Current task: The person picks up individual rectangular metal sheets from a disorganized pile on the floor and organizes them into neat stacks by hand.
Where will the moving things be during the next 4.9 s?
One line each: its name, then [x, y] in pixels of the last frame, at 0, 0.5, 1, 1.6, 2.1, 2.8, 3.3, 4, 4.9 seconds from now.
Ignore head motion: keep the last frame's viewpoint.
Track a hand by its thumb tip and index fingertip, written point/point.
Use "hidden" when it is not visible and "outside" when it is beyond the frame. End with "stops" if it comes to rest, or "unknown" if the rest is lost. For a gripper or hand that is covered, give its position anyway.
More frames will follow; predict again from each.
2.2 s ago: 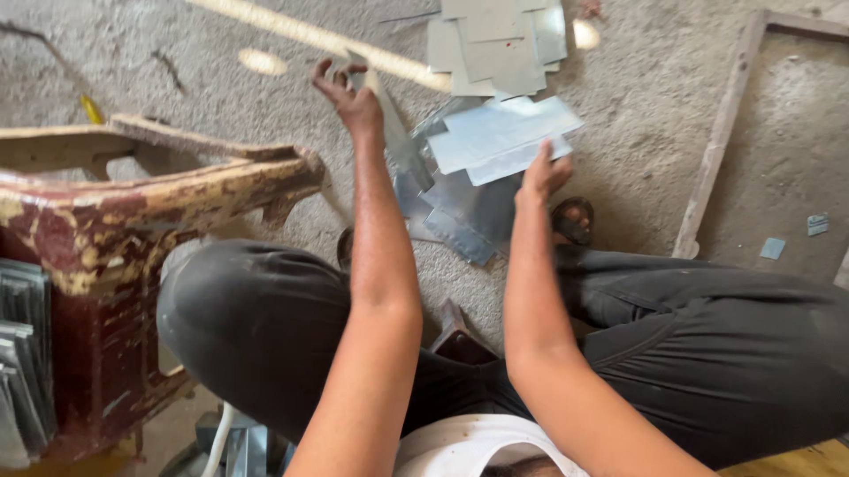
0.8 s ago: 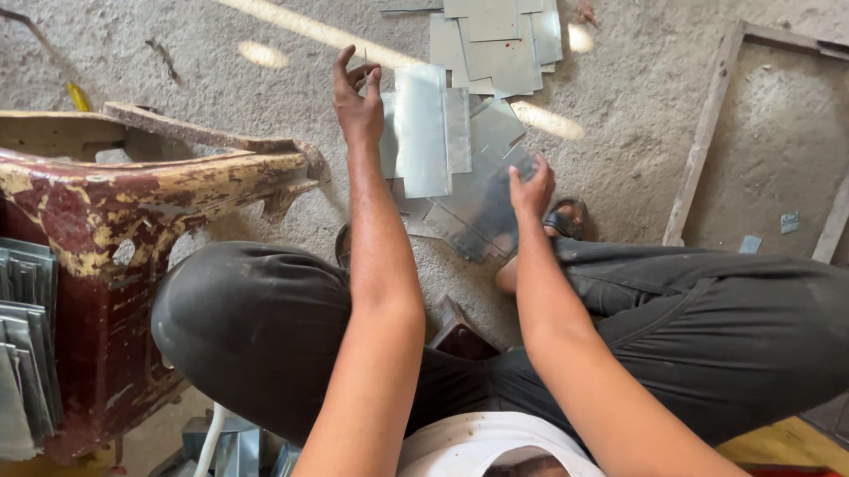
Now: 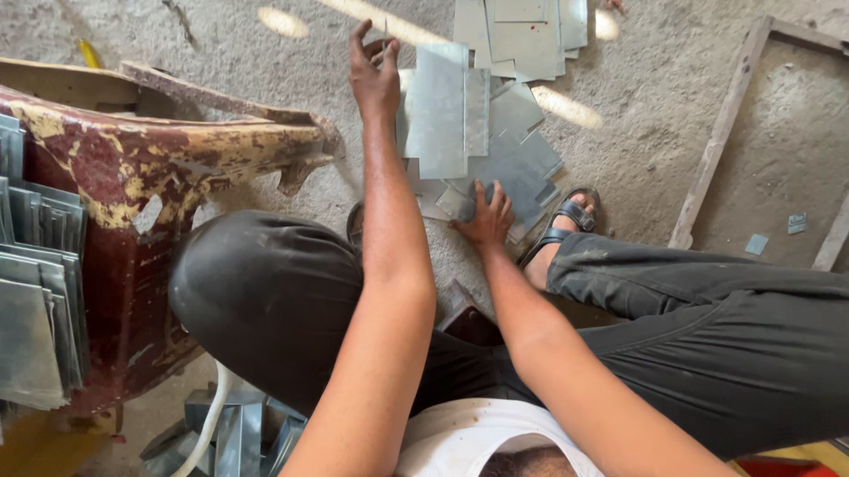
stack of notched metal sheets: [398, 106] [394, 111] [390, 111] [390, 120] [380, 113] [368, 114] [383, 114] [391, 122] [389, 124]
notched metal sheet: [443, 111] [443, 111] [443, 111] [443, 111] [443, 111] [477, 44] [472, 42] [455, 90] hidden
notched metal sheet: [501, 186] [528, 172] [585, 111] [434, 120] hidden hidden hidden hidden hidden
left hand: [394, 49]/[368, 27] [388, 53]/[360, 33] [387, 57]/[360, 38] [385, 60]/[353, 43] [324, 79]/[338, 56] [277, 106]/[299, 71] [379, 91]/[359, 51] [380, 101]/[363, 50] [382, 102]/[361, 49]
right hand: [449, 230]/[478, 184] [503, 202]/[496, 189] [611, 104]/[610, 101] [452, 114]/[477, 73] [529, 96]/[560, 85] [536, 85]/[579, 78] [483, 92]/[520, 53] [463, 106]/[473, 87] [548, 26]/[559, 30]

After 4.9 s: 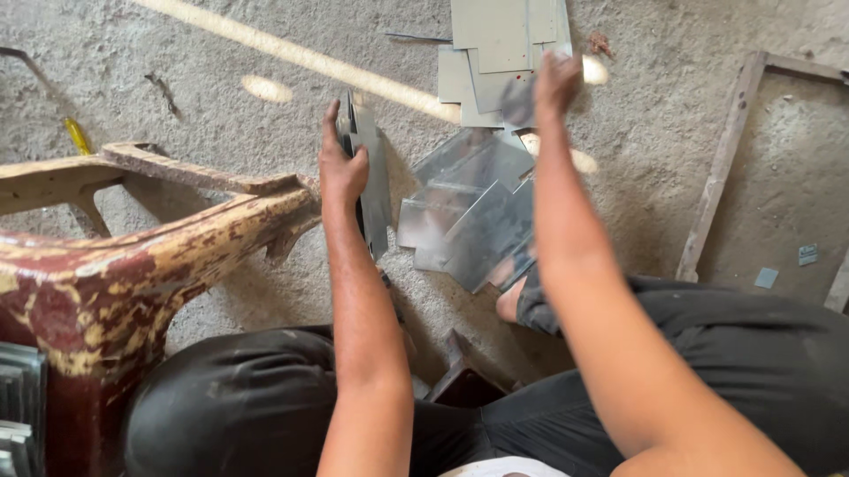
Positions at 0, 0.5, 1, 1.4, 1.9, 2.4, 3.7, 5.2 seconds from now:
stack of notched metal sheets: [369, 172] [369, 166] [369, 173] [368, 171] [371, 165] [372, 158] [369, 159] [383, 149]
bunch of pale metal sheets: [508, 29] [504, 11] [511, 36] [516, 56] [469, 98] hidden hidden hidden
pale notched metal sheets: [494, 90] [494, 90] [494, 90] [494, 90] [494, 90] [494, 90] [388, 161] hidden
bunch of blue-grey metal sheets: [471, 212] [471, 212] [471, 212] [471, 212] [471, 212] [471, 212] [471, 212] [472, 183]
left hand: [359, 149]/[333, 95] [359, 147]/[341, 96] [357, 151]/[340, 101] [353, 151]/[338, 101] [362, 140]/[334, 86] [364, 114]/[324, 86] [355, 122]/[299, 102] [381, 139]/[331, 104]
right hand: [541, 45]/[553, 47] outside unknown

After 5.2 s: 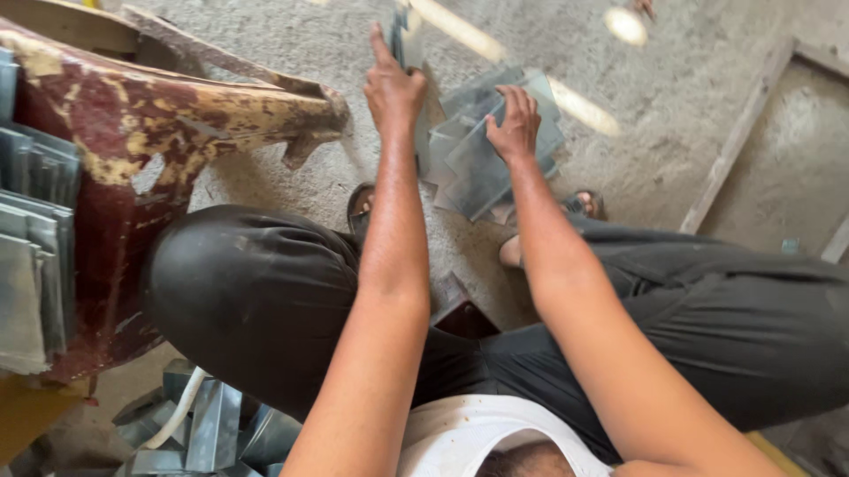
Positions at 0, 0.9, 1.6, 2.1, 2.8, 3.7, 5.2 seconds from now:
stack of notched metal sheets: [414, 86] [413, 75] [411, 75] [412, 83] [413, 86] [424, 90] [430, 97]
bunch of blue-grey metal sheets: [491, 143] [500, 184] [507, 171] [521, 59] [468, 80] hidden hidden
left hand: [413, 75]/[371, 30] [412, 67]/[370, 18] [411, 70]/[373, 18] [408, 72]/[368, 22] [412, 64]/[373, 22] [453, 66]/[374, 11] [425, 48]/[382, 15]
right hand: [488, 123]/[504, 93] [518, 184]/[525, 150] [539, 138]/[540, 136] [554, 54]/[567, 49] [487, 36]/[497, 25] [438, 19]/[445, 42] [425, 168]/[455, 108]

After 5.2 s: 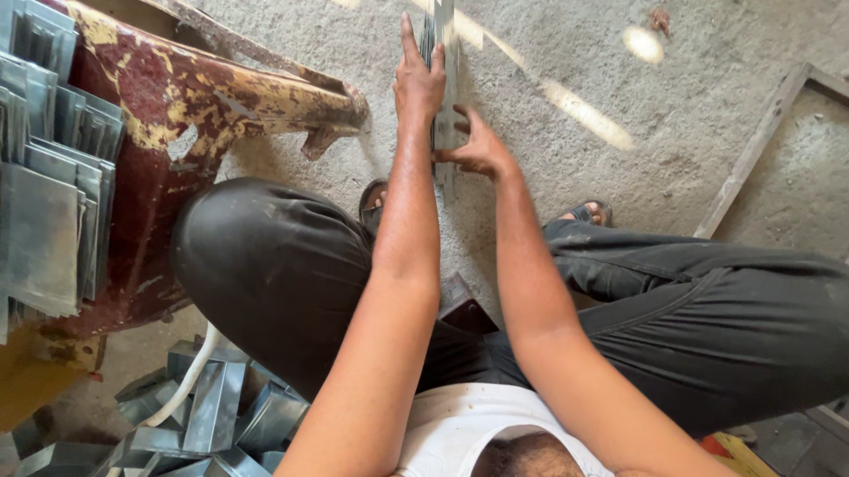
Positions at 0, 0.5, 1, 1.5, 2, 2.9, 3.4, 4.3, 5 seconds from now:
stack of notched metal sheets: [442, 95] [441, 92] [440, 91] [445, 94] [451, 115] [424, 109] [425, 126] outside outside
left hand: [440, 50]/[402, 17] [441, 54]/[402, 18] [456, 56]/[395, 22] [459, 70]/[397, 22] [460, 91]/[416, 33] [519, 37]/outside [451, 58]/[422, 48] outside outside
right hand: [435, 160]/[465, 109] [504, 99]/[505, 88] outside [484, 22]/[466, 19] [465, 171]/[428, 177] [454, 147]/[432, 151] [455, 154]/[434, 159] [569, 29]/[543, 6] outside/[50, 163]

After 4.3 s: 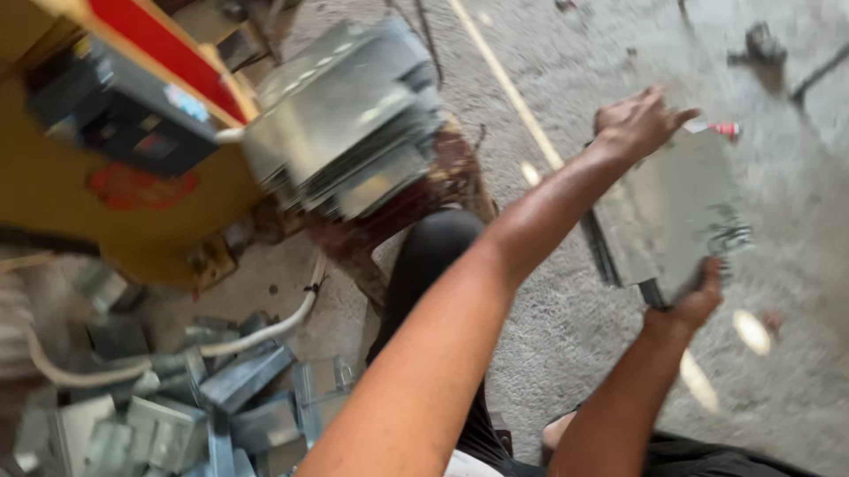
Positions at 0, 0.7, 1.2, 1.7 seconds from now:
stack of notched metal sheets: [670, 212] [363, 55] [359, 84] [360, 117]
left hand: [691, 116]/[648, 98] outside outside outside
right hand: [711, 263]/[699, 241] [401, 109]/[421, 123] [380, 129]/[389, 138] [415, 171]/[410, 175]

